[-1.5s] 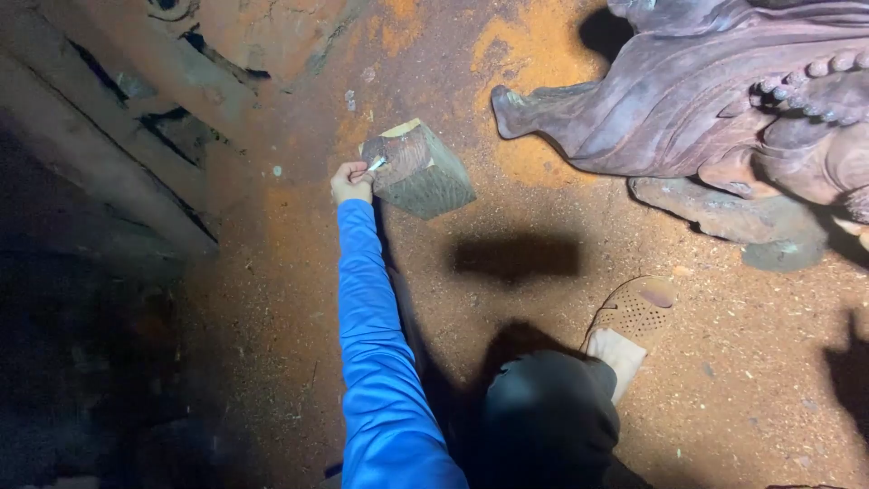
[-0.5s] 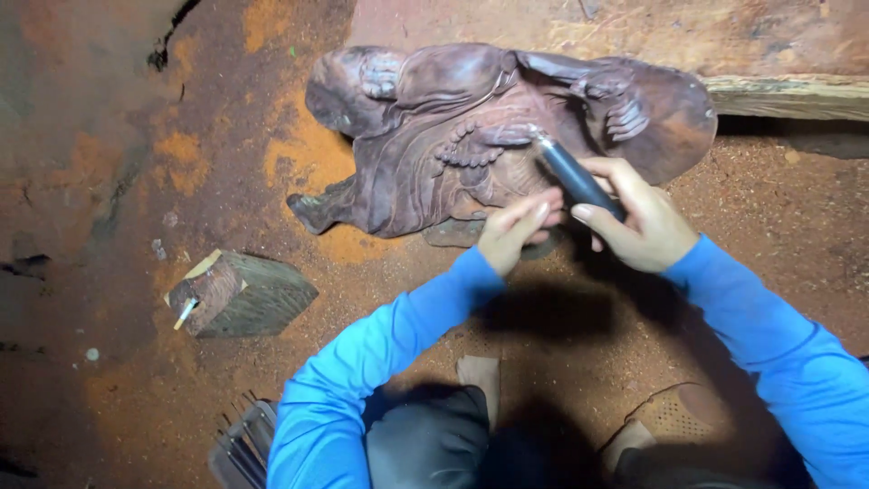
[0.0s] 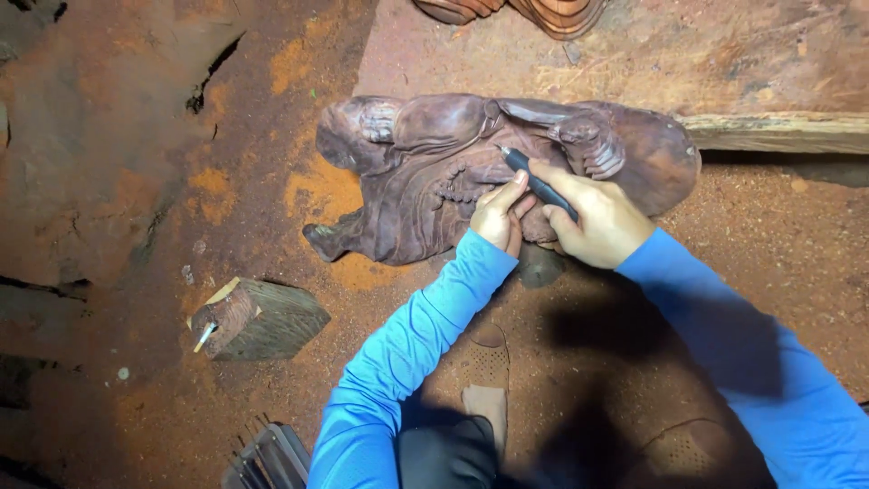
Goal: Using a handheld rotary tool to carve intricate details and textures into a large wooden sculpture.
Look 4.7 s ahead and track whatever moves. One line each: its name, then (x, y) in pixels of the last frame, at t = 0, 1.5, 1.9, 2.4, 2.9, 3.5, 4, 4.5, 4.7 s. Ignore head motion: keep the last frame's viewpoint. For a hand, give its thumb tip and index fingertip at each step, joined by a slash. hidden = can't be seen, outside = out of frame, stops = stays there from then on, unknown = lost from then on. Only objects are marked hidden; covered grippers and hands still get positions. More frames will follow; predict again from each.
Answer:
black handheld rotary tool: (539, 186) (535, 179) (536, 178) (537, 175) (538, 172) (540, 171) (541, 171) (561, 180) (568, 182)
left hand: (530, 169)/(535, 172) (517, 162)/(530, 168) (518, 163)/(531, 169) (522, 158)/(534, 167) (524, 158)/(535, 167) (525, 155)/(537, 166) (526, 153)/(539, 166) (549, 163)/(556, 162) (556, 169)/(566, 160)
right hand: (548, 213)/(528, 166) (543, 210)/(525, 166) (542, 206)/(524, 164) (542, 204)/(525, 160) (541, 201)/(524, 156) (543, 202)/(528, 156) (543, 199)/(527, 154) (568, 211)/(553, 163) (571, 219)/(555, 172)

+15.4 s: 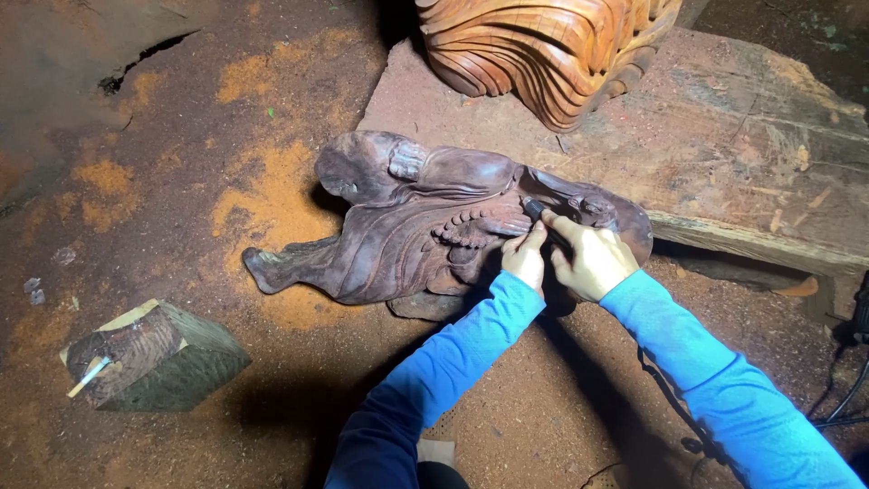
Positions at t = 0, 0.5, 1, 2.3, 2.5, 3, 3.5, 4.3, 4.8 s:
black handheld rotary tool: (551, 230) (552, 226) (587, 265) (559, 230) stops
left hand: (545, 217)/(546, 226) (546, 218)/(550, 223) (582, 254)/(583, 257) (564, 214)/(559, 222) (562, 210)/(557, 220) (556, 208)/(554, 218) stops
right hand: (559, 256)/(548, 223) (559, 253)/(548, 221) (594, 298)/(589, 245) (561, 261)/(557, 219) (564, 253)/(556, 217) stops

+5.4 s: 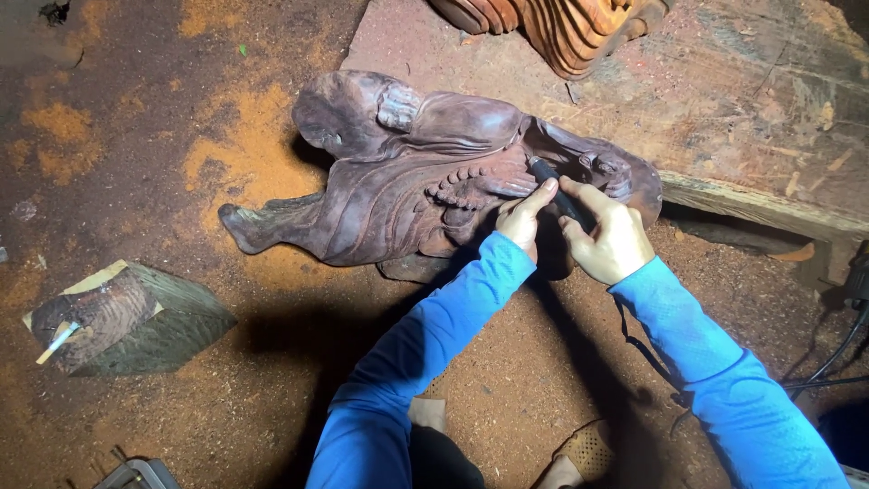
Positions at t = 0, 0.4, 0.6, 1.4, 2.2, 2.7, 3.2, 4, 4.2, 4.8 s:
black handheld rotary tool: (561, 194) (561, 195) (557, 195) (558, 196) (565, 204) (558, 205) (559, 202) (554, 209) (550, 214) (551, 225)
left hand: (565, 175)/(555, 188) (568, 173)/(548, 187) (576, 165)/(547, 186) (575, 172)/(549, 190) (565, 184)/(544, 193) (555, 193)/(544, 198) (564, 184)/(548, 187) (553, 188)/(536, 193) (544, 195)/(535, 200) (541, 217)/(539, 216)
right hand: (567, 223)/(561, 183) (558, 226)/(560, 180) (554, 221)/(560, 181) (559, 222)/(559, 184) (564, 230)/(567, 189) (559, 231)/(567, 187) (561, 228)/(566, 186) (560, 235)/(566, 192) (559, 240)/(565, 199) (555, 251)/(560, 210)

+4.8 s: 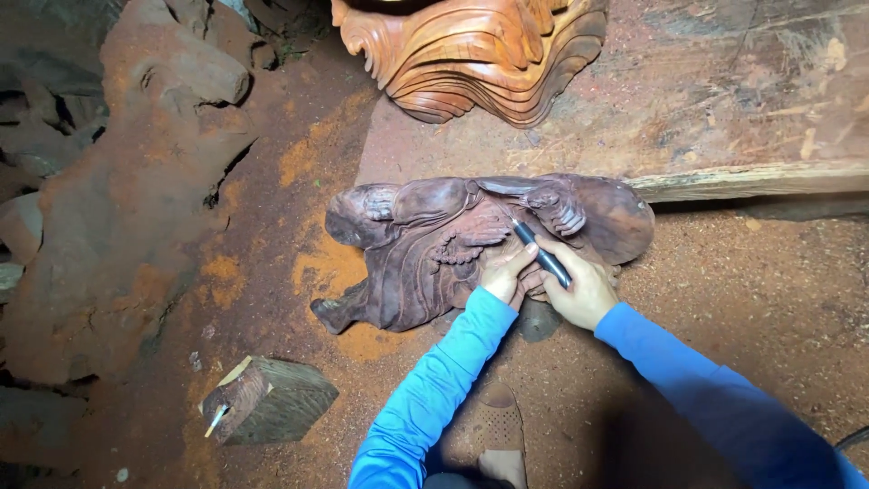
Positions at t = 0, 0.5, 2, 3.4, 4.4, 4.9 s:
black handheld rotary tool: (542, 254) (536, 248) (539, 256) (543, 266) (527, 242) (527, 242)
left hand: (536, 248)/(540, 246) (529, 241)/(533, 239) (534, 242)/(535, 244) (535, 253)/(533, 254) (517, 231)/(518, 229) (517, 229)/(519, 230)
right hand: (542, 278)/(535, 241) (536, 272)/(529, 236) (540, 280)/(529, 241) (548, 288)/(534, 251) (533, 269)/(519, 232) (532, 268)/(519, 233)

